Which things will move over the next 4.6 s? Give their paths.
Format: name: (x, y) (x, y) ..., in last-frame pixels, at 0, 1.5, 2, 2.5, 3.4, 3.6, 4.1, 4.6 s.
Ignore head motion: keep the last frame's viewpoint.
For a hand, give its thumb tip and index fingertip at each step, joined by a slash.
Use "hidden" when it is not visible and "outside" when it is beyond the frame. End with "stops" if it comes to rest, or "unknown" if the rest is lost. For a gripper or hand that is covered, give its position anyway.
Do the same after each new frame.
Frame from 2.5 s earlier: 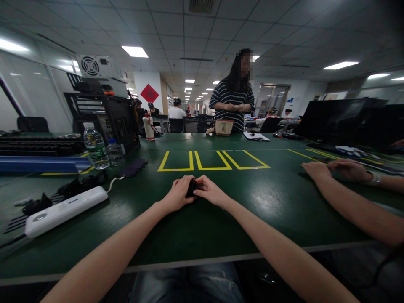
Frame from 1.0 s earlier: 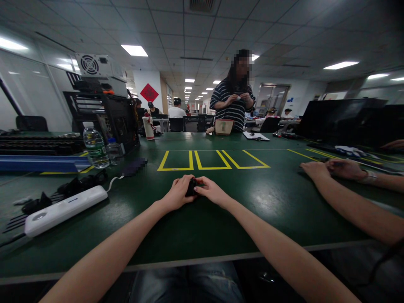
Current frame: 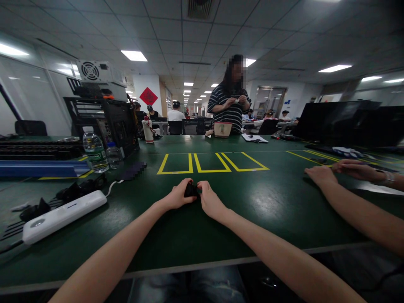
black computer mouse: (191, 190) (104, 228) (63, 243) (129, 218) (189, 187) stops
right hand: (201, 196)/(197, 185) (106, 233)/(118, 216) (60, 259)/(72, 233) (131, 220)/(134, 207) (194, 190)/(191, 182) stops

